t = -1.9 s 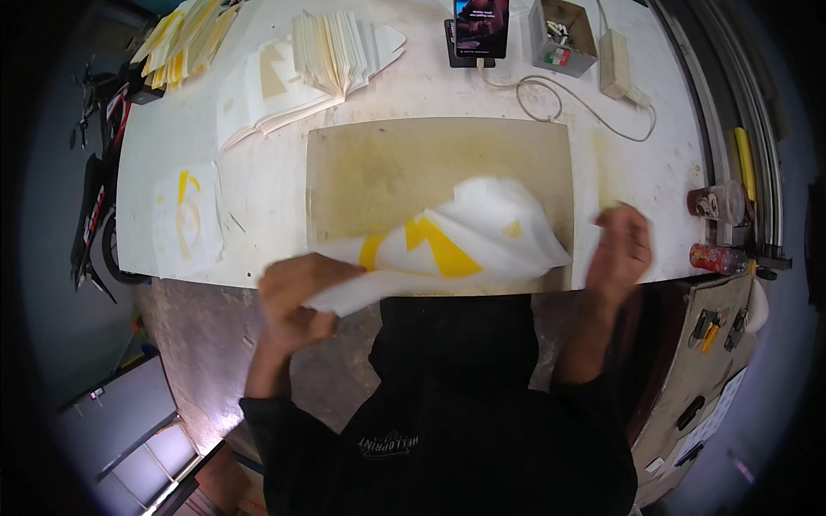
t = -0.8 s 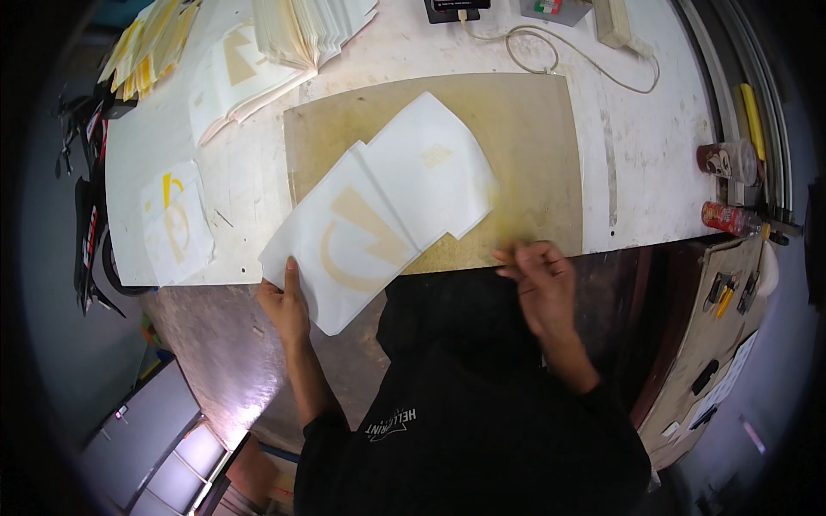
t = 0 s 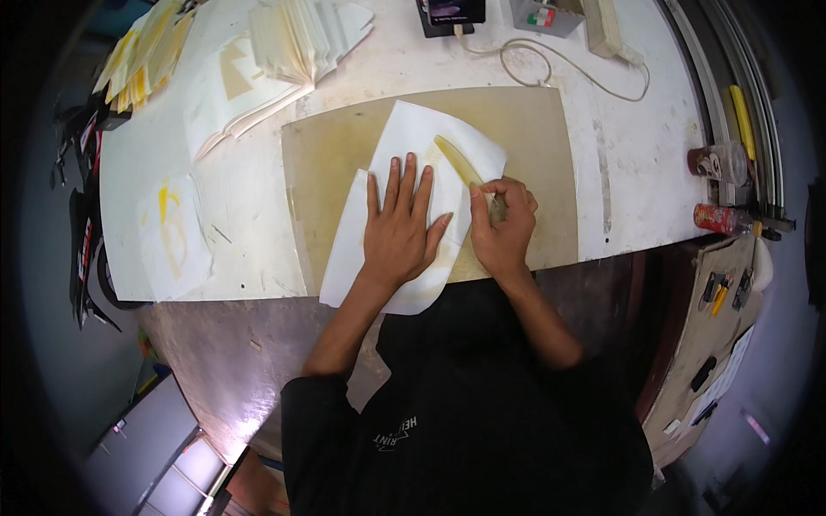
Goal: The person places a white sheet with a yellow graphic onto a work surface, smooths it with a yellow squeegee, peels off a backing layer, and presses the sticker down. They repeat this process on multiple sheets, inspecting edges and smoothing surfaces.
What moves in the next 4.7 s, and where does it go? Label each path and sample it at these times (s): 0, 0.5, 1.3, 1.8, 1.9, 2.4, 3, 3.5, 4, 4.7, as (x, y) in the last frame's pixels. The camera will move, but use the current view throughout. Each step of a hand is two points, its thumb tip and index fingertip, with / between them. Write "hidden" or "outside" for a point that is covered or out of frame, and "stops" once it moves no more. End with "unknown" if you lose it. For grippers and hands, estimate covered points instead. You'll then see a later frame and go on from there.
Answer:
yellow squeegee: (460, 164) (465, 148) (486, 144) (436, 157) (440, 155) (495, 136) (436, 148) (433, 152) (456, 140) (451, 140)
right hand: (472, 193)/(484, 190) (471, 184)/(480, 181) (494, 167)/(505, 170) (467, 179)/(478, 177) (462, 182)/(474, 181) (502, 163)/(506, 167) (461, 176)/(473, 174) (458, 186)/(468, 184) (460, 182)/(467, 180) (454, 186)/(458, 184)

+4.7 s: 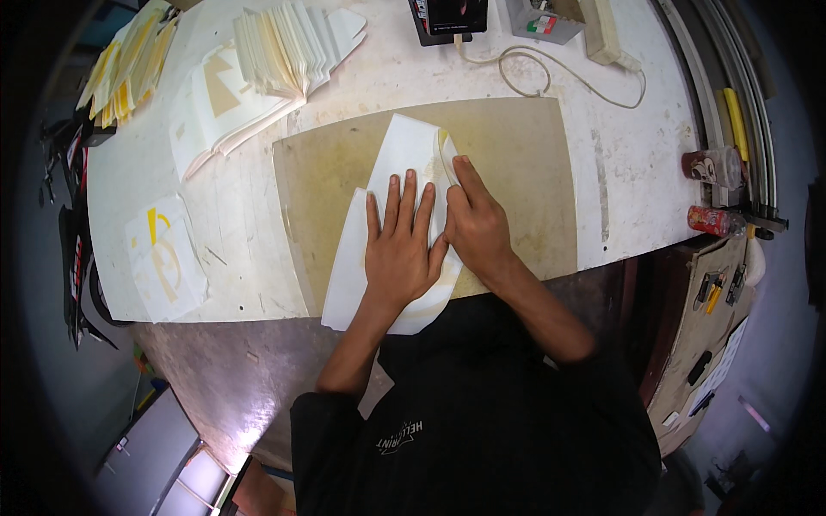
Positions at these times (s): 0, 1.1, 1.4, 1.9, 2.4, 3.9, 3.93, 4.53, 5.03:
yellow squeegee: (447, 155) (457, 163) (456, 151) (537, 160) (471, 166) (401, 282) (401, 280) (417, 242) (416, 168)
white sheet with curved yellow graphic: (390, 262) (390, 266) (390, 262) (390, 262) (389, 262) (392, 288) (393, 286) (405, 258) (458, 242)
long notched white sheet with yellow graphics: (416, 201) (418, 206) (418, 201) (419, 201) (419, 201) (425, 224) (425, 223) (420, 182) (441, 151)
right hand: (451, 202)/(456, 200) (467, 202)/(475, 196) (468, 194)/(467, 189) (539, 191)/(551, 188) (500, 203)/(499, 197) (444, 296)/(436, 291) (441, 294)/(432, 288) (464, 256)/(449, 245) (455, 174)/(442, 166)

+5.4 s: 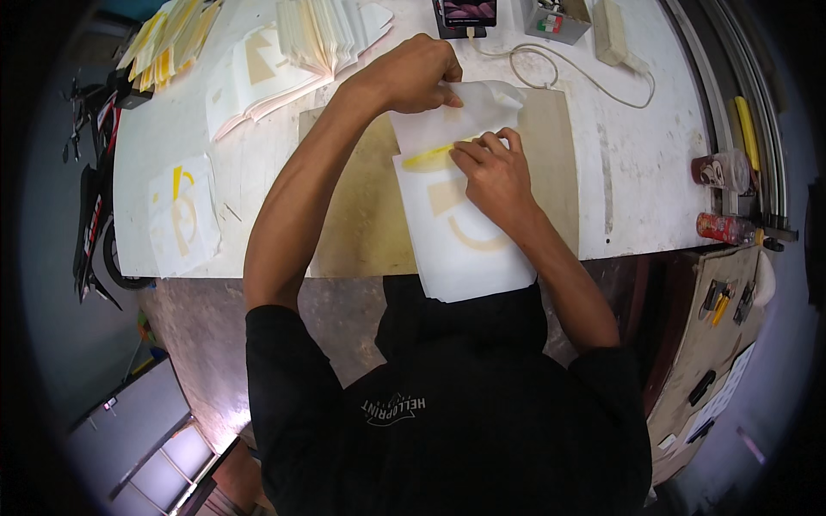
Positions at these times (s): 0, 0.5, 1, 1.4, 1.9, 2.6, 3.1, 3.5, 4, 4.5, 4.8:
yellow squeegee: (432, 157) (433, 173) (457, 222) (550, 324) (445, 202) (425, 210) (410, 192) (417, 214) (430, 272) (476, 259) (435, 197)
white sheet with curved yellow graphic: (465, 222) (445, 192) (523, 14) (463, 127) (479, 178) (486, 184) (495, 185) (494, 188) (514, 183) (452, 142) (449, 136)
long notched white sheet with yellow graphics: (456, 135) (440, 125) (352, 23) (414, 189) (414, 210) (402, 212) (407, 214) (406, 226) (428, 231) (426, 214) (434, 221)
left hand: (451, 98)/(444, 86) (441, 67)/(433, 51) (160, 7)/outside (354, 214)/(351, 211) (366, 229)/(363, 227) (370, 168)/(366, 132) (424, 158)/(416, 150) (422, 164)/(423, 159) (414, 187)/(413, 182) (401, 166)/(392, 171) (402, 186)/(392, 187)
right hand: (472, 165)/(460, 157) (472, 180)/(460, 170) (493, 225)/(488, 220) (561, 323)/(561, 319) (468, 231)/(470, 223) (465, 211)/(451, 206) (444, 197)/(436, 192) (451, 221)/(443, 213) (467, 282)/(452, 273) (500, 281)/(499, 271) (474, 205)/(464, 198)

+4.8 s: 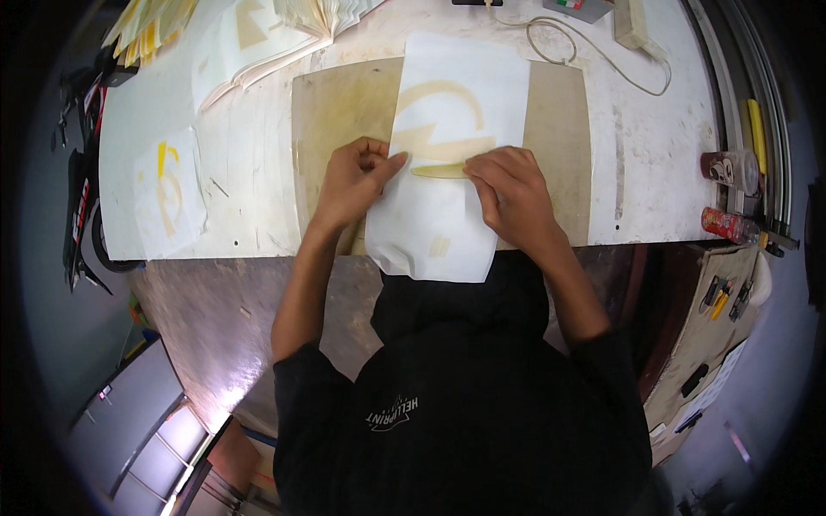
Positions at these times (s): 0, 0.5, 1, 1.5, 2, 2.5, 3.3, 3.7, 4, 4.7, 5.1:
yellow squeegee: (441, 170) (441, 171) (613, 165) (617, 154) (617, 166) stops
white sheet with curved yellow graphic: (458, 106) (468, 103) (501, 144) (507, 147) (496, 145) (484, 156) (476, 155) (473, 156) (472, 154) (475, 159) (479, 160)
long notched white sheet with yellow graphics: (439, 196) (430, 196) (420, 192) (410, 171) (459, 160) stops
left hand: (404, 158)/(393, 159) (417, 143)/(402, 132) (426, 124)/(428, 102) (475, 183)/(470, 142) (468, 178)/(464, 140) (478, 163)/(475, 129) (475, 178)/(467, 145) (471, 175)/(463, 143) (470, 174)/(461, 143) (473, 177)/(465, 141) (475, 171)/(466, 135)
right hand: (482, 181)/(473, 173) (483, 188)/(469, 177) (612, 193)/(616, 182) (613, 159)/(630, 154) (557, 172)/(567, 159) (496, 195)/(504, 164) (490, 169)/(492, 146) (485, 179)/(495, 159) (488, 180)/(500, 161) (502, 220)/(531, 175) (508, 231)/(536, 190)

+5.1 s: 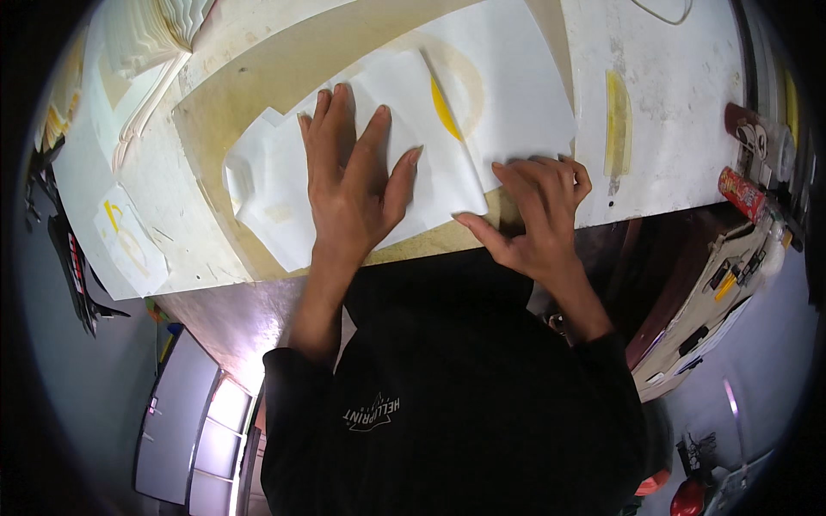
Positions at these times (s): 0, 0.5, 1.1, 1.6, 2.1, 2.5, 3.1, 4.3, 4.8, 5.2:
white sheet with curved yellow graphic: (410, 139) (410, 142) (446, 122) (441, 127) (605, 302) hidden hidden hidden hidden hidden
left hand: (409, 154)/(385, 112) (412, 149)/(380, 105) (396, 146)/(359, 91) (409, 141)/(372, 93) unknown
right hand: (463, 222)/(496, 169) (468, 223)/(478, 176) (540, 156)/(558, 139) (536, 142)/(548, 126) unknown

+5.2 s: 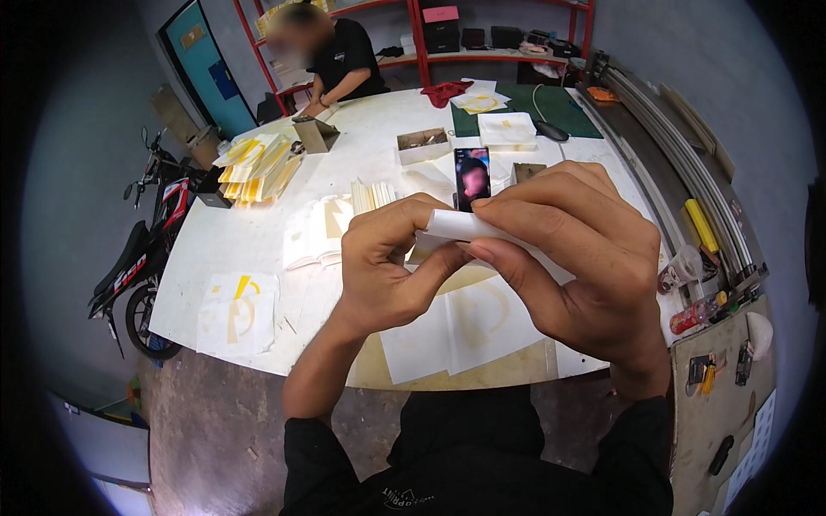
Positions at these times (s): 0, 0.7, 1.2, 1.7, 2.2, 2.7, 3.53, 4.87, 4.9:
white sheet with curved yellow graphic: (475, 235) (464, 256) (498, 253) (495, 263) (495, 267) (505, 267) (506, 284) (466, 284) (469, 284)
left hand: (470, 254)/(463, 226) (466, 258)/(464, 233) (455, 236)/(442, 203) (464, 247)/(459, 213) (461, 250)/(455, 210) (474, 242)/(467, 205) (484, 238)/(473, 182) (395, 263)/(392, 233) (403, 269)/(405, 245)
right hand: (483, 252)/(488, 213) (478, 247)/(476, 224) (529, 189)/(522, 181) (536, 187)/(527, 180) (531, 190)/(523, 183) (516, 210)/(508, 203) (509, 237)/(500, 228) (533, 270)/(535, 264) (534, 270)/(538, 264)

